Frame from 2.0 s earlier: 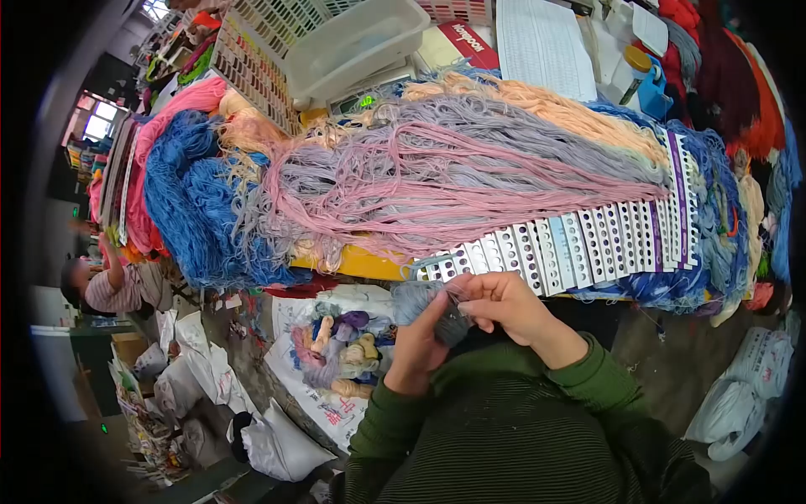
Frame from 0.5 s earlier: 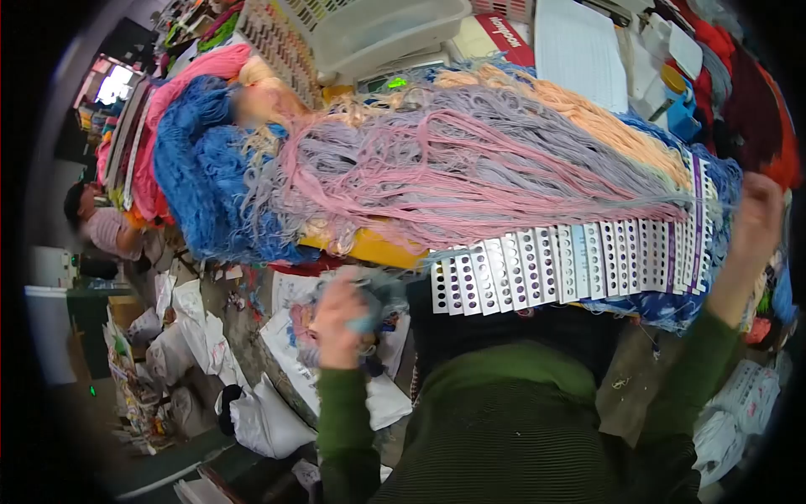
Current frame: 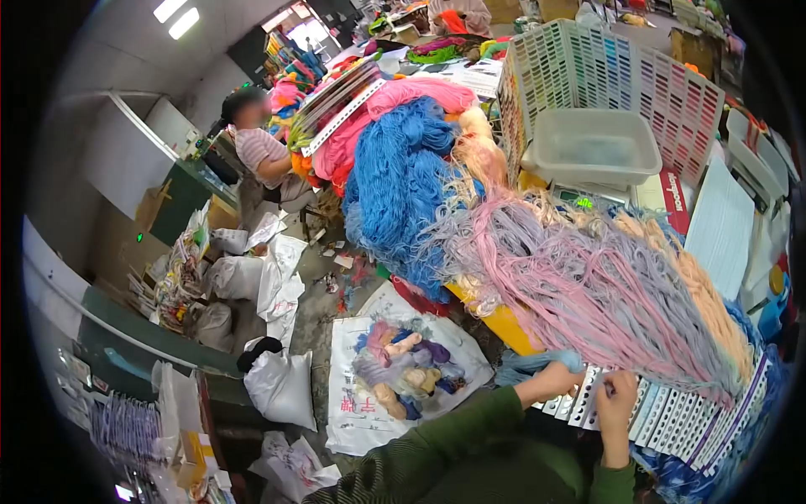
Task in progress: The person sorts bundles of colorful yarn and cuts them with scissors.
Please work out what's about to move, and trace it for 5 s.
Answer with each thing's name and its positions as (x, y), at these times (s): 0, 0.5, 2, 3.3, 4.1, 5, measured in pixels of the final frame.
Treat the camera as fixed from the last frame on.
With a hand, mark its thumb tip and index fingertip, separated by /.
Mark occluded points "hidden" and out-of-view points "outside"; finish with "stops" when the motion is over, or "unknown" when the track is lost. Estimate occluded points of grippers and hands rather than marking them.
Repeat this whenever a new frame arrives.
light blue-gray yarn bundle: (539, 365) (431, 344) (559, 338) (569, 397) (574, 396) (578, 364)
left hand: (584, 375)/(579, 380) (428, 330)/(433, 331) (562, 351)/(563, 347) (587, 396)/(597, 394) (594, 399)/(605, 396) (608, 382)/(604, 388)

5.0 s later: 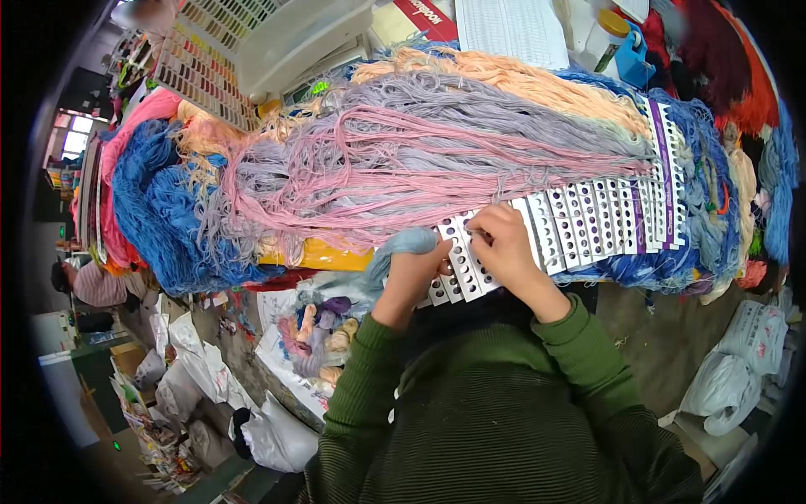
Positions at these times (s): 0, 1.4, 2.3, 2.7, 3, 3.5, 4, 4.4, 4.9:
light blue-gray yarn bundle: (401, 248) (397, 276) (361, 296) (404, 296) (411, 292) (412, 293) (330, 303) (416, 236) (416, 234)
left hand: (452, 241)/(454, 249) (397, 242)/(407, 232) (382, 274)/(417, 265) (416, 276)/(446, 264) (431, 275)/(458, 259) (430, 274)/(461, 258) (262, 302)/(263, 293) (467, 233)/(468, 239) (449, 225)/(456, 226)
right hand: (472, 241)/(473, 228) (474, 236)/(466, 231) (451, 276)/(452, 269) (456, 285)/(446, 288) (453, 292)/(445, 290) (452, 290)/(445, 291) (760, 164)/(755, 143) (486, 225)/(487, 223) (484, 243)/(482, 223)

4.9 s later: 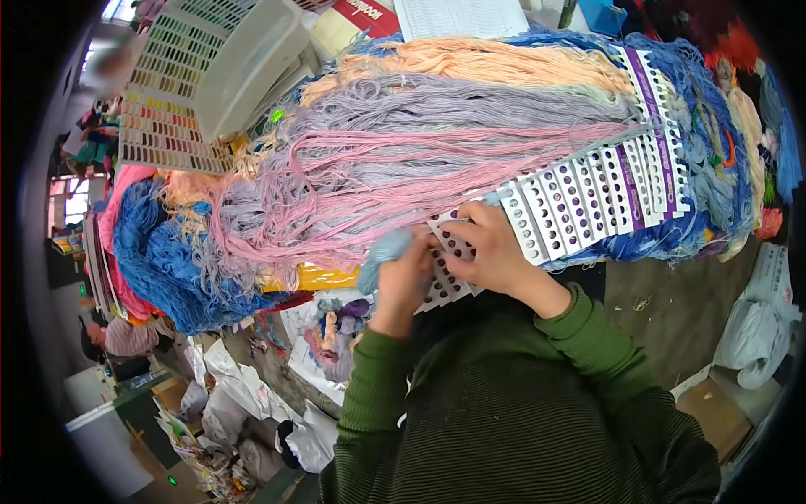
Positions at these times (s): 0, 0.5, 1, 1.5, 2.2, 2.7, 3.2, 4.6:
light blue-gray yarn bundle: (387, 251) (334, 296) (365, 313) (410, 313) (394, 308) (337, 327) (404, 249) (375, 316)
left hand: (418, 235)/(426, 235) (301, 272)/(310, 269) (372, 293)/(407, 275) (391, 288)/(444, 266) (395, 285)/(423, 270) (289, 321)/(296, 303) (460, 236)/(462, 247) (367, 295)/(398, 281)
right hand: (455, 249)/(448, 229) (451, 254)/(445, 222) (446, 280)/(444, 266) (442, 300)/(435, 304) (455, 307)/(450, 305) (751, 90)/(741, 75) (477, 230)/(479, 219) (467, 254)/(469, 231)

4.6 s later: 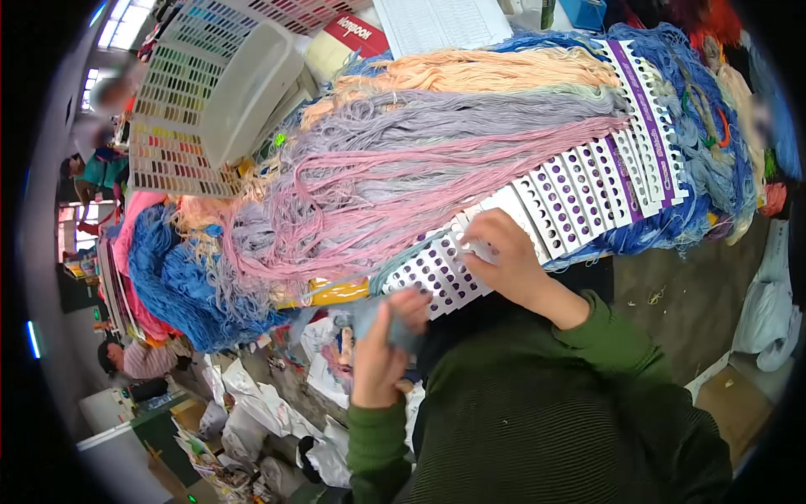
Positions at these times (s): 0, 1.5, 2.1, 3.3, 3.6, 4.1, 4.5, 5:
light blue-gray yarn bundle: (382, 323) (405, 314) (344, 333) (413, 246) (409, 246) (398, 249) (391, 255) (278, 321)
left hand: (373, 303)/(402, 289) (424, 290)/(449, 275) (309, 316)/(311, 310) (463, 229)/(467, 237) (458, 232)/(463, 239) (440, 227)/(445, 227) (434, 240)/(438, 240) (233, 307)/(237, 305)
right hand: (466, 259)/(466, 237) (465, 295)/(462, 295) (709, 63)/(699, 51) (478, 238)/(472, 218) (482, 234)/(473, 215) (479, 235)/(474, 219) (475, 231)/(468, 213) (470, 241)/(466, 214)

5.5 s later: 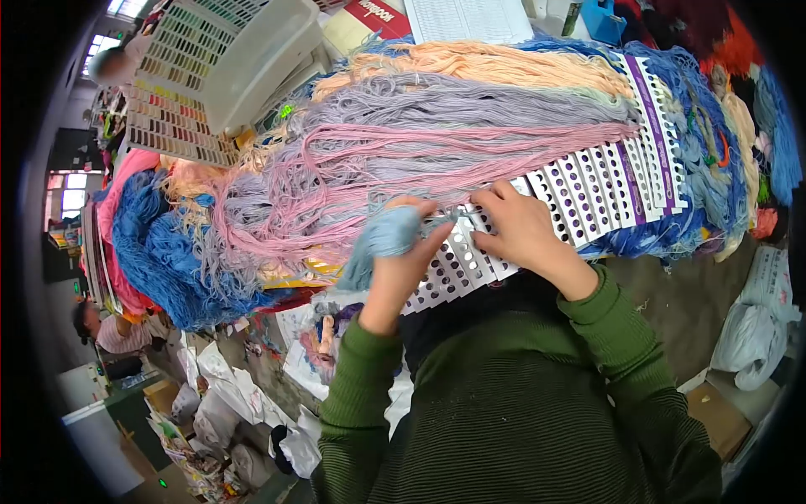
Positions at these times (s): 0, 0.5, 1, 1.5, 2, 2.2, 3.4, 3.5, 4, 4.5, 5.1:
light blue-gray yarn bundle: (384, 236) (301, 261) (306, 317) (412, 307) (405, 304) (405, 306) (364, 315) (396, 263) (433, 223) (425, 228) (326, 325)
left hand: (439, 219)/(435, 211) (236, 239)/(237, 245) (269, 307)/(268, 286) (401, 284)/(448, 260) (425, 287)/(451, 271) (439, 293)/(451, 274) (327, 295)/(340, 278) (419, 247)/(430, 241) (491, 209)/(498, 219) (482, 219)/(488, 213) (307, 303)/(321, 286)
right hand: (483, 236)/(481, 204) (489, 235)/(489, 193) (487, 243)/(487, 221) (457, 293)/(453, 298) (468, 286)/(457, 291) (467, 290)/(457, 293) (706, 98)/(703, 86) (577, 142)/(575, 141) (503, 232)/(500, 203) (513, 217)/(507, 202) (502, 232)/(503, 200)

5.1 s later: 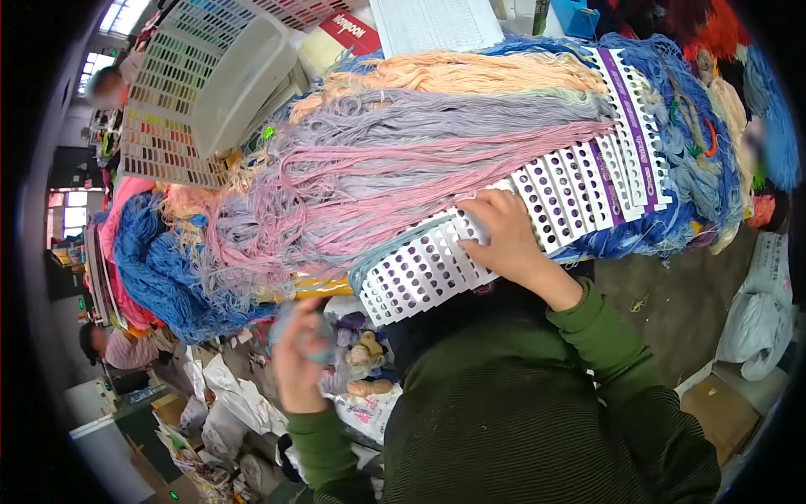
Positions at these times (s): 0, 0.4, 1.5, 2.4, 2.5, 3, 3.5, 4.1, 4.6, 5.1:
light blue-gray yarn bundle: (306, 335) (413, 296) (401, 293) (425, 223) (426, 219) (433, 216) (415, 230) (404, 284) (415, 286) (423, 286)
left hand: (288, 316)/(301, 299) (428, 274)/(474, 261) (420, 277)/(431, 269) (489, 212)/(492, 219) (486, 207)/(491, 215) (483, 199)/(488, 210) (450, 223)/(452, 216) (405, 258)/(439, 243) (441, 262)/(464, 248) (426, 251)/(470, 242)
right hand: (469, 242)/(467, 211) (459, 288)/(454, 291) (495, 271)/(486, 266) (506, 212)/(501, 194) (501, 225)/(496, 200) (501, 222)/(498, 194) (502, 216)/(500, 189) (489, 249)/(493, 234) (483, 269)/(474, 274) (469, 284)/(457, 277)

